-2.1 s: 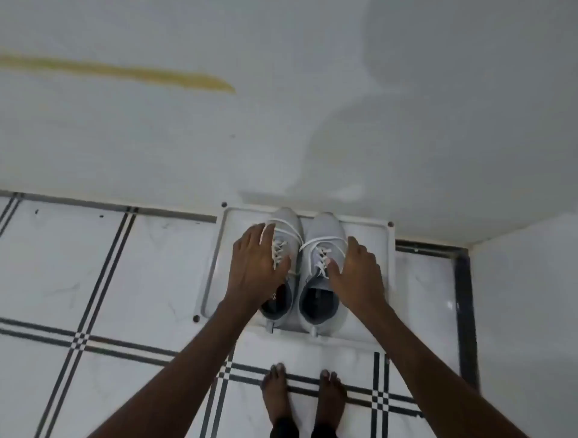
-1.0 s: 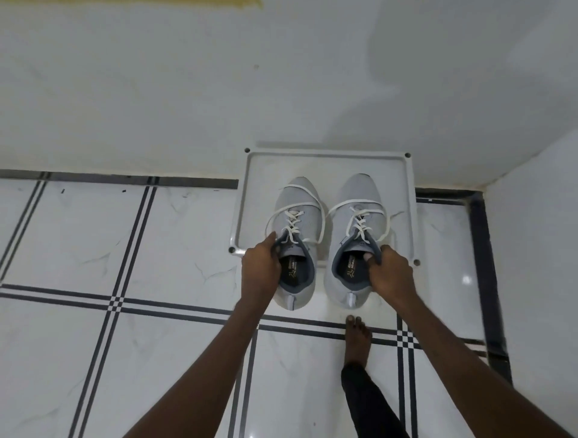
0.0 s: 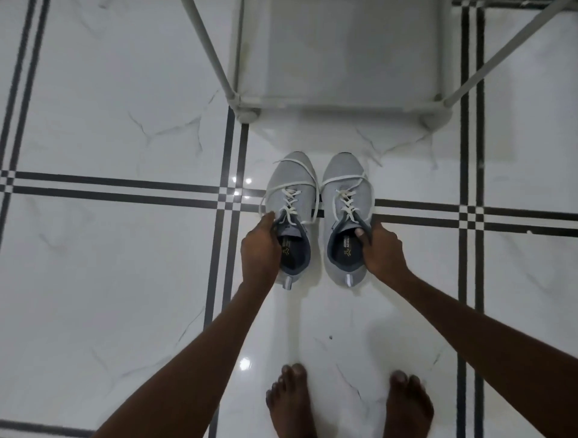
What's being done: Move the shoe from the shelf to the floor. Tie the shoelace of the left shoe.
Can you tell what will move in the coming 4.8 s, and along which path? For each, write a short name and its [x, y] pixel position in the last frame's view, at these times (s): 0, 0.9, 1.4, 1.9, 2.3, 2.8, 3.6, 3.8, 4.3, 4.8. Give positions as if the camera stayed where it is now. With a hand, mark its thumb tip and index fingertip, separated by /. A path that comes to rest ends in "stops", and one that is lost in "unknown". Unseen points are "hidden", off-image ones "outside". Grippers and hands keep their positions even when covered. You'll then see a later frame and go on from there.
gray sneaker with white laces: [292, 217] [248, 212] [248, 213] [249, 219] [247, 223] [247, 225] [243, 227] [244, 226] [244, 223] [248, 219]
gray sneaker with white laces: [347, 219] [335, 227] stops
left hand: [274, 225]/[277, 215] [233, 215]/[219, 217] [241, 219]/[232, 219] [210, 230]/[211, 234] [218, 194]/[227, 191] [240, 187]/[249, 187] [219, 200]/[225, 183] [222, 197]/[227, 186] [230, 198]/[224, 190] [199, 214]/[186, 198]
right hand: [360, 229]/[370, 236] [273, 210]/[283, 213] [252, 209]/[269, 214] [279, 207]/[292, 206] [270, 193]/[280, 192] [265, 182]/[248, 181] [248, 189]/[242, 201] [241, 201]/[230, 204] [247, 180]/[245, 186] [265, 196]/[274, 203]

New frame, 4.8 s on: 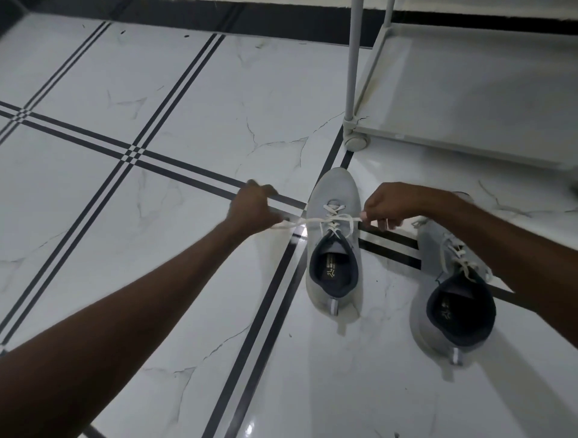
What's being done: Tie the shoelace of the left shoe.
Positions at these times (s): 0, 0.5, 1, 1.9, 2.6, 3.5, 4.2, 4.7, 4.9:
left hand: [283, 218]/[275, 200] [295, 223]/[293, 221] [297, 239]/[295, 238] [309, 217]/[306, 228] [333, 219]/[341, 211] [339, 222]/[338, 222] [304, 237]/[309, 227] [304, 259]/[307, 260] [293, 237]/[295, 233]
right hand: [361, 218]/[369, 229] [357, 229]/[364, 238] [359, 231]/[375, 243] [367, 209]/[367, 225] [354, 214]/[336, 204] [353, 221]/[340, 218] [345, 218]/[353, 225] [368, 226]/[373, 231] [360, 231]/[375, 232]

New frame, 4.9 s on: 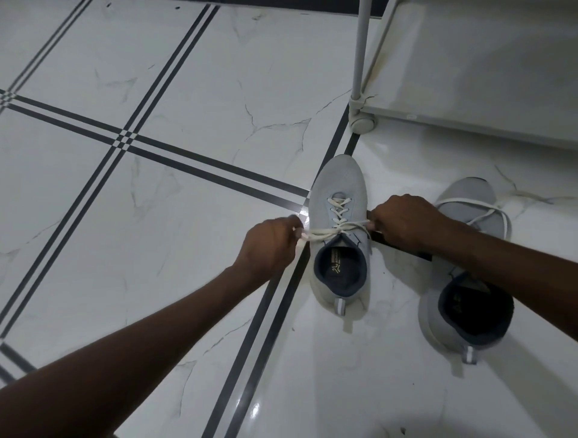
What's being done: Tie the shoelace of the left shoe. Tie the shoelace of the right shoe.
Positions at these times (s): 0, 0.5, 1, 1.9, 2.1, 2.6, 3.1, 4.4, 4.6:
gray sneaker with white laces: [340, 233] [341, 231] [346, 227] [415, 219] stops
gray sneaker with white laces: [466, 274] [466, 274] [466, 274] [550, 269] [549, 271] [573, 281] [575, 286] outside outside
left hand: [296, 228]/[298, 223] [340, 228]/[328, 222] [341, 231]/[328, 230] [430, 262]/[423, 247] [414, 259]/[408, 228] [448, 255]/[447, 260] [429, 255]/[420, 265] [522, 225]/[519, 236] [509, 220]/[513, 221]
right hand: [368, 221]/[384, 222] [349, 224]/[355, 226] [348, 222]/[373, 233] [494, 276]/[513, 277] [515, 285]/[545, 312] [502, 274]/[519, 295] [531, 280]/[556, 302] [537, 224]/[525, 226] [522, 258]/[527, 276]

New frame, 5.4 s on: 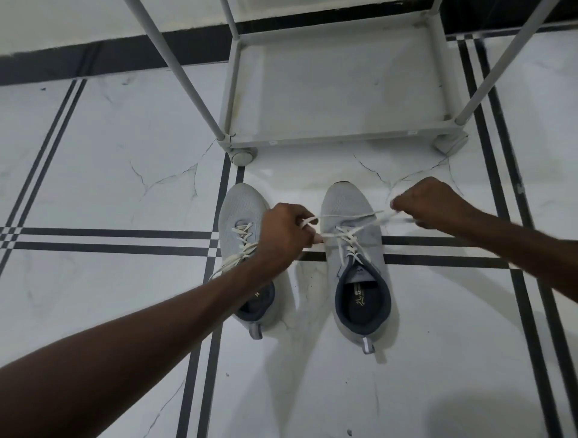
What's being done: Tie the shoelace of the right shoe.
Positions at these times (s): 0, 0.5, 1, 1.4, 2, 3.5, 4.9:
gray sneaker with white laces: [355, 264] [356, 263] [358, 250] [364, 250] [363, 250] [358, 245] [358, 249]
left hand: [317, 236]/[314, 223] [345, 250]/[337, 251] [308, 255]/[305, 270] [333, 216]/[341, 222] [356, 229]/[362, 218] [320, 243]/[327, 236] [346, 250]/[341, 241]
right hand: [393, 204]/[409, 222] [369, 238]/[372, 249] [394, 246]/[417, 262] [399, 215]/[399, 233] [383, 227]/[360, 214] [389, 244]/[393, 243] [366, 246]/[369, 243]

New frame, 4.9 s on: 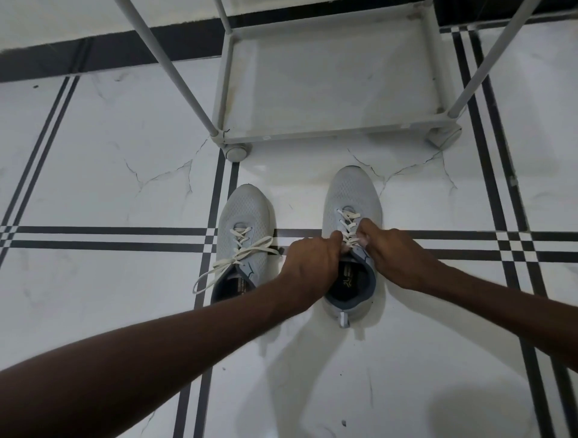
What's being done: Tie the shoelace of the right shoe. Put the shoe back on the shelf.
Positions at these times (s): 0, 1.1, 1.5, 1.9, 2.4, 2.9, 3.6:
gray sneaker with white laces: [242, 257] [256, 255] [251, 217] hidden hidden hidden hidden
gray sneaker with white laces: [351, 243] [331, 247] [340, 229] hidden hidden hidden outside
left hand: [339, 245]/[334, 236] [253, 289]/[246, 264] [255, 276]/[257, 252] unknown
right hand: [359, 240]/[362, 237] [341, 277]/[349, 249] [357, 265]/[359, 239] unknown

